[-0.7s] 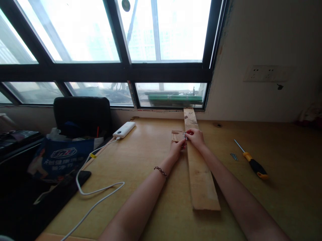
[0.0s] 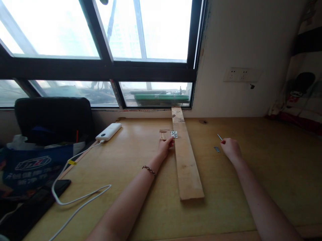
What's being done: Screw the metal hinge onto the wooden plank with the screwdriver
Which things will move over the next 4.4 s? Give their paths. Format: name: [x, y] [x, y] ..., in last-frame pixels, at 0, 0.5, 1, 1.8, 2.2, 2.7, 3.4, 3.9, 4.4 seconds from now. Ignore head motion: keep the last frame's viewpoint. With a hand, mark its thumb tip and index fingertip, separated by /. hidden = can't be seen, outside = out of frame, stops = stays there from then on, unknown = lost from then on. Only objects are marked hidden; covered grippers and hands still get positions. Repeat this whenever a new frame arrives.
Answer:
small metal screw: hidden hidden hidden [183, 129] [176, 131] [175, 133] stops
left hand: [174, 137]/[173, 139] [174, 137]/[173, 139] [174, 137]/[173, 139] [173, 138]/[172, 139] [173, 138]/[173, 139] [173, 138]/[172, 139] [172, 137]/[172, 139] [170, 137]/[172, 138] [167, 140]/[166, 143]
right hand: [222, 143]/[220, 144] [220, 148]/[218, 148] [219, 148]/[219, 149] [182, 130]/[183, 130] [177, 131]/[176, 131] stops

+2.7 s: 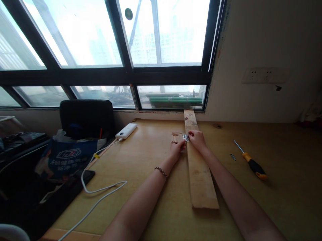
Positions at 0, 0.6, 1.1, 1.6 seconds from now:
left hand: [186, 140]/[185, 141] [185, 139]/[184, 142] [183, 139]/[184, 141] [179, 142]/[179, 145]

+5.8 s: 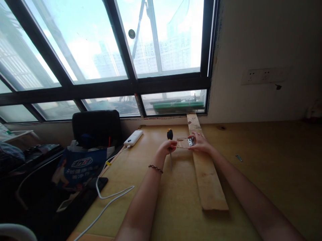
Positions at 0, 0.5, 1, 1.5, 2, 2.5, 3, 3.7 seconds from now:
yellow and black screwdriver: hidden [161, 118] [176, 124] [177, 124] [176, 124] [178, 125] [177, 125] [184, 123]

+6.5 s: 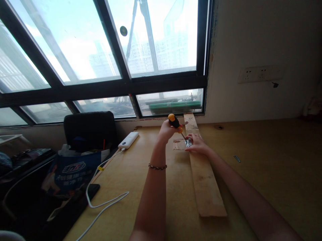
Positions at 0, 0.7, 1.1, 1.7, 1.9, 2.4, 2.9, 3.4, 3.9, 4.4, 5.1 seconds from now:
yellow and black screwdriver: [178, 126] [177, 125] [178, 125] [177, 124] [177, 124] [180, 123] stops
left hand: [183, 130]/[180, 124] [183, 128]/[179, 124] [184, 127]/[179, 124] [182, 127]/[177, 123] [182, 126]/[177, 123] [185, 125]/[180, 122] [185, 125]/[180, 122] [187, 126]/[184, 121] [188, 125]/[183, 120] [185, 126]/[182, 116] [186, 123]/[180, 119]
right hand: [186, 150]/[186, 138] [185, 151]/[186, 138] [187, 150]/[186, 137] [189, 147]/[190, 132] stops

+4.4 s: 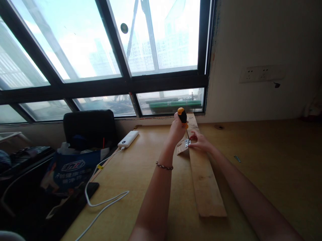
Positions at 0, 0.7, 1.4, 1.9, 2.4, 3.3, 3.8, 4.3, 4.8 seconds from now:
yellow and black screwdriver: [185, 122] [183, 123] [173, 125] [172, 125] [168, 124] [168, 166] [167, 167] [167, 168] [168, 172]
left hand: [186, 125]/[182, 115] [187, 122]/[180, 118] [177, 126]/[171, 122] [172, 127]/[170, 119] [171, 126]/[169, 119] [170, 153]/[168, 158] [168, 154]/[171, 156] [169, 155]/[168, 158] [172, 162]/[169, 158]
right hand: [188, 146]/[190, 133] [188, 146]/[189, 132] [188, 146]/[190, 132] [189, 146]/[190, 133] [189, 146]/[189, 133] [222, 157]/[226, 166] [228, 158]/[231, 161] [237, 158]/[240, 156] [238, 159]/[238, 158]

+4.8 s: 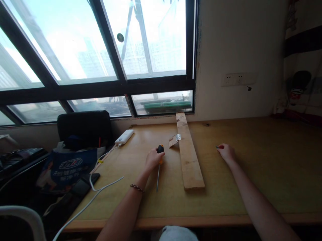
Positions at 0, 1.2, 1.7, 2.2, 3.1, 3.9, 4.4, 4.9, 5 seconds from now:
yellow and black screwdriver: [160, 161] [167, 170] stops
small metal screw: hidden [215, 148] [219, 144] [215, 142] [178, 136] stops
left hand: [164, 153]/[161, 151] [172, 159]/[168, 151] [167, 151]/[166, 150] [172, 142]/[169, 136] [172, 146]/[169, 137] stops
right hand: [218, 149]/[218, 148] [217, 148]/[218, 150] [220, 145]/[219, 146] [215, 141]/[213, 143] [177, 136]/[178, 135] [177, 137]/[176, 138] [177, 139]/[177, 139] [177, 139]/[177, 139] [178, 138]/[178, 137]

